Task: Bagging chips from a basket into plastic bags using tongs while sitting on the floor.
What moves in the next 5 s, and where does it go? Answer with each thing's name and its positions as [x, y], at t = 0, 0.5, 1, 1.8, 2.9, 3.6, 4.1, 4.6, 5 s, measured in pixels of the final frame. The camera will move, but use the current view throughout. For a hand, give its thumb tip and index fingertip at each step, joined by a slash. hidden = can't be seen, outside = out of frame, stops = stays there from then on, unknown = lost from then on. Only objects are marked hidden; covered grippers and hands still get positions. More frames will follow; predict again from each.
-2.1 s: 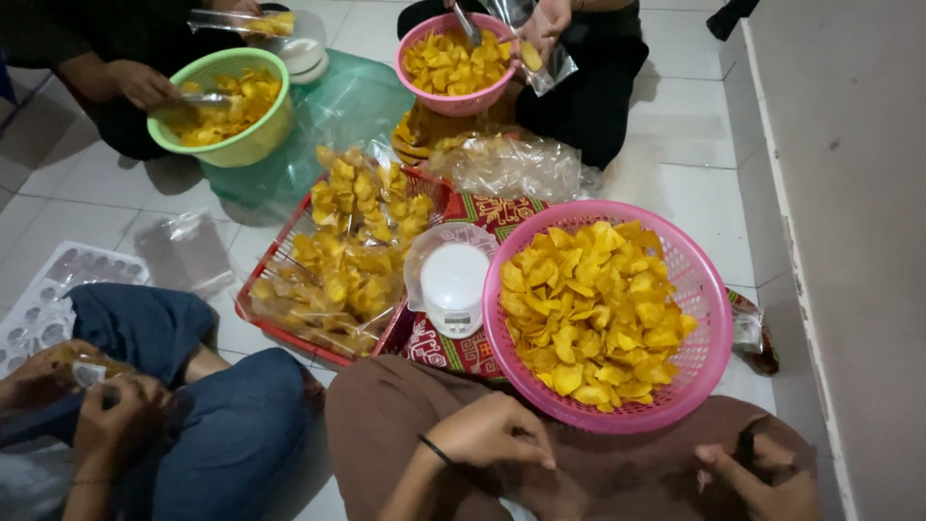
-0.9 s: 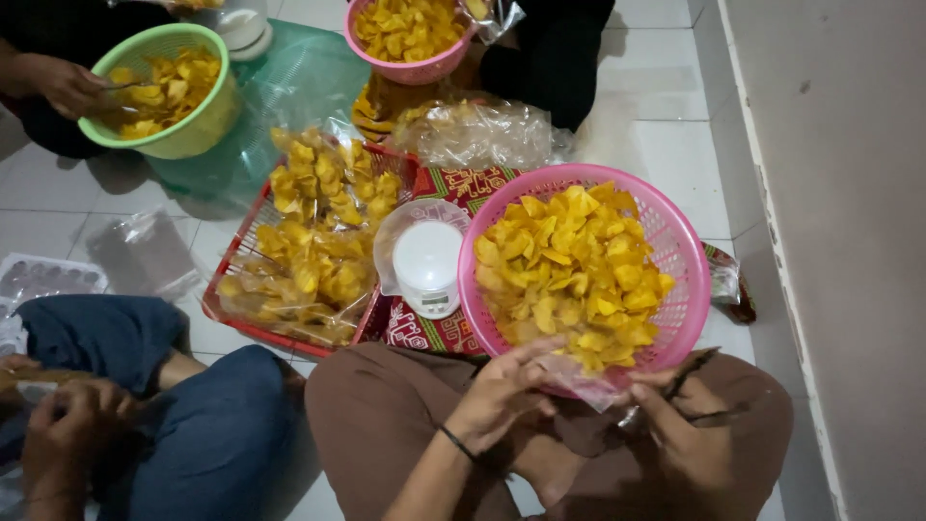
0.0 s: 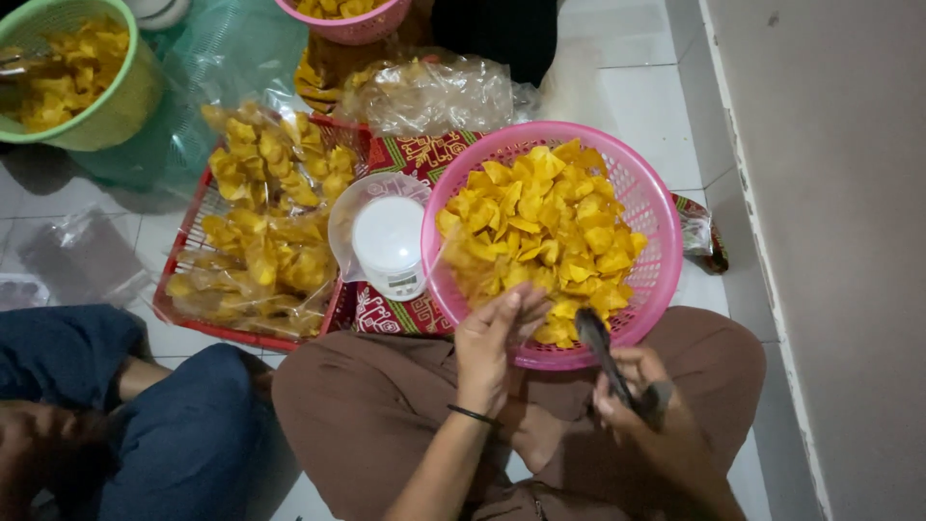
metal tongs: [613, 369] [576, 366] [585, 356] [590, 351] [594, 349] [591, 343] [602, 361] [613, 386] [624, 457]
small clear plastic bag: [499, 289] [509, 294] [497, 289] [501, 294] [508, 294] [505, 293] [510, 301] [506, 319] [505, 381]
left hand: [514, 300]/[526, 284] [540, 330]/[552, 295] [520, 323]/[519, 279] [534, 350]/[532, 292] [526, 358]/[521, 287] [509, 349]/[500, 283] [510, 350]/[521, 303] [521, 378]/[520, 337] [526, 415]/[541, 394]
right hand: [601, 405]/[600, 361] [571, 387]/[567, 365] [588, 383]/[583, 348] [582, 383]/[581, 357] [593, 392]/[587, 356] [589, 388]/[581, 361] [610, 408]/[596, 378] [616, 435]/[609, 398] [655, 508]/[639, 468]

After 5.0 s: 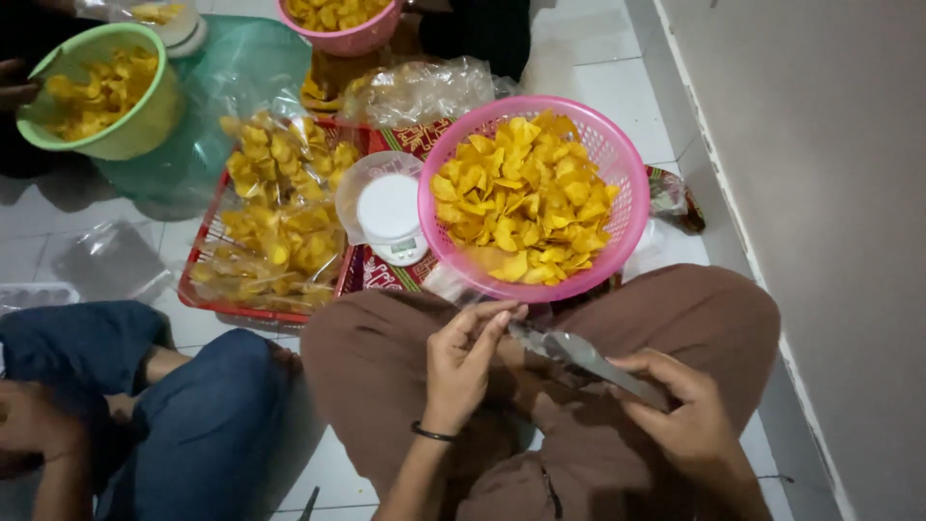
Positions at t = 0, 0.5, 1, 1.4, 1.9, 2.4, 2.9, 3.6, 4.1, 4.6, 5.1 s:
metal tongs: [596, 365] [597, 343] [547, 139] [536, 135] [529, 157] [524, 166] [534, 180] [540, 186] [530, 184] [527, 181] [567, 138]
small clear plastic bag: [485, 301] [512, 287] [488, 148] [466, 113] [463, 130] [466, 130] [472, 164] [455, 165] [477, 162] [479, 166] [521, 151]
left hand: [503, 322]/[515, 305] [508, 333]/[523, 279] [471, 143]/[472, 122] [442, 134]/[445, 116] [456, 164]/[437, 110] [449, 166]/[429, 110] [463, 173]/[457, 131] [470, 175]/[470, 148] [469, 183]/[473, 150] [478, 193]/[474, 166] [512, 201]/[518, 175]
right hand: [626, 407]/[609, 372] [615, 383]/[612, 370] [549, 195]/[555, 167] [548, 182]/[541, 146] [544, 197]/[530, 172] [537, 207]/[536, 169] [542, 220]/[536, 181] [549, 228]/[544, 214] [540, 226]/[537, 215] [528, 220]/[525, 210] [554, 176]/[567, 143]

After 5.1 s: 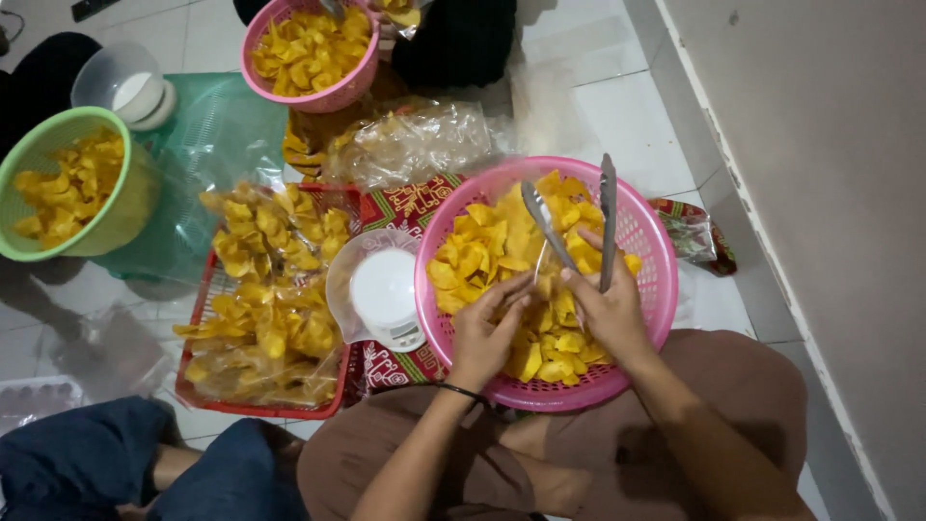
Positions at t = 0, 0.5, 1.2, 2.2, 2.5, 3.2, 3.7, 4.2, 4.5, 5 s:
metal tongs: [579, 229] [511, 284] [498, 303] [530, 287] [515, 296] [522, 277] [531, 263] [553, 295] [582, 303] [592, 290]
small clear plastic bag: [528, 246] [462, 271] [465, 284] [476, 288] [466, 291] [463, 285] [453, 261] [515, 311] [522, 317] [540, 315]
left hand: [524, 304]/[527, 274] [467, 263]/[469, 241] [465, 276]/[463, 247] [475, 280]/[475, 247] [483, 286]/[471, 263] [446, 269]/[444, 243] [460, 269]/[442, 229] [510, 311]/[517, 269] [514, 328]/[508, 285] [523, 334]/[506, 293]
right hand: [568, 274]/[579, 232] [532, 310]/[539, 280] [530, 326]/[523, 310] [550, 325]/[545, 312] [530, 337]/[537, 337] [528, 310]/[549, 241] [547, 301]/[560, 304] [602, 316]/[584, 282] [622, 323]/[599, 301] [630, 321]/[610, 279]

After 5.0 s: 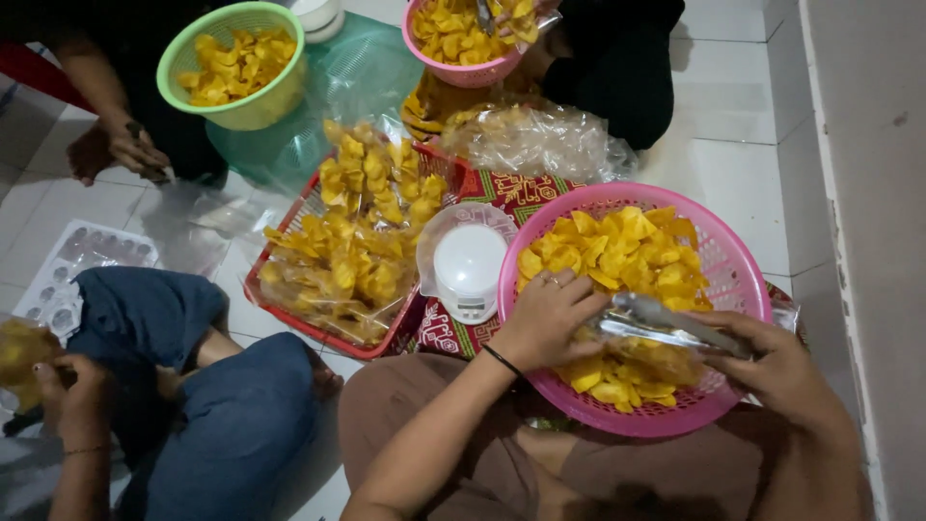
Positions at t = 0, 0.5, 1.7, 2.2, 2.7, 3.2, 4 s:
metal tongs: [677, 324] [725, 289] [713, 283] [606, 238] [735, 249] [735, 256] [789, 251]
small clear plastic bag: [622, 330] [536, 236] [517, 228] [536, 229] [548, 232] [549, 237] [552, 242]
left hand: [607, 340]/[605, 296] [520, 249]/[511, 234] [515, 243]/[501, 233] [527, 245]/[511, 236] [528, 256]/[513, 250] [530, 257]/[519, 244] [533, 260]/[524, 244]
right hand: [709, 365]/[699, 318] [756, 317]/[756, 271] [684, 307]/[727, 253] [577, 258]/[593, 230] [709, 256]/[725, 233] [695, 270]/[717, 236] [782, 251]/[787, 239]

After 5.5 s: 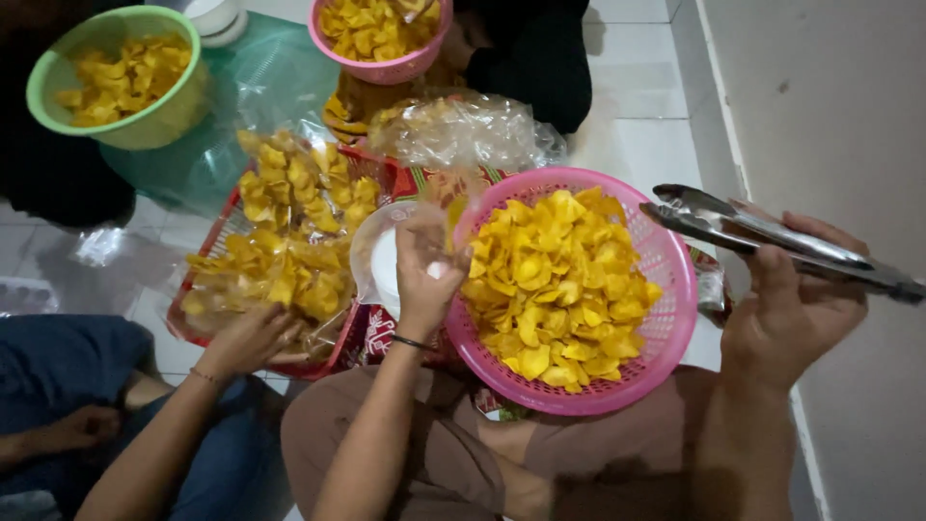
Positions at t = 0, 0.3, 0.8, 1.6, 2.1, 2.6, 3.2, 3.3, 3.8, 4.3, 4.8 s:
metal tongs: [781, 246] [734, 229] [726, 225] [670, 224] [655, 215] [782, 263] [653, 298] [660, 295] [686, 229] [630, 245] [652, 236]
small clear plastic bag: [446, 210] [410, 207] [409, 225] [363, 224] [383, 228] [487, 263] [513, 276] [502, 278] [372, 215] [359, 225] [403, 230]
yellow chip: [456, 214] [410, 219] [408, 229] [411, 272] hidden hidden hidden hidden [402, 268] [390, 263] hidden
yellow chip: hidden hidden hidden hidden [591, 205] [618, 212] [528, 283] [506, 287] [375, 229] [367, 241] [409, 248]
left hand: [471, 247]/[439, 226] [461, 253]/[450, 221] [464, 258]/[433, 213] [415, 232]/[371, 204] [435, 241]/[373, 208] [511, 277]/[466, 220] [534, 306]/[522, 245] [531, 300]/[512, 239] [410, 230]/[385, 199] [343, 221]/[343, 186] [430, 232]/[426, 208]
right hand: [761, 247]/[803, 227] [705, 236]/[745, 208] [699, 229]/[734, 203] [642, 234]/[672, 200] [631, 218]/[646, 205] [760, 261]/[785, 245] [616, 311]/[641, 274] [624, 319]/[656, 265] [669, 241]/[695, 203] [605, 264]/[635, 223] [622, 251]/[657, 214]

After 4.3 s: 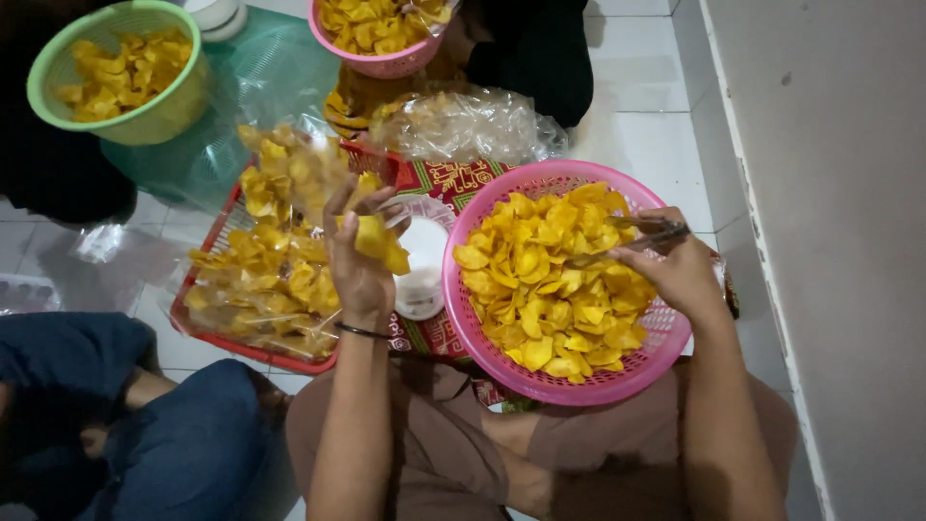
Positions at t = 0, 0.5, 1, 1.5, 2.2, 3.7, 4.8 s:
metal tongs: [634, 239] [656, 230] [678, 249] [656, 259] [646, 255] [615, 249] [677, 238]
small clear plastic bag: [362, 220] [407, 224] [434, 335] [444, 332] [490, 310] [471, 216] [473, 232]
yellow chip: [370, 236] [413, 242] [431, 333] [444, 339] [479, 333] [465, 242] hidden
left hand: [346, 215]/[346, 180] [434, 226]/[429, 202] [448, 324]/[423, 274] [477, 325]/[430, 286] [514, 326]/[480, 293] [501, 219]/[467, 187] [470, 238]/[455, 201]
right hand: [609, 259]/[638, 217] [626, 244]/[661, 208] [655, 266]/[682, 221] [630, 275]/[660, 242] [620, 267]/[649, 240] [592, 285]/[608, 238] [633, 255]/[653, 213]

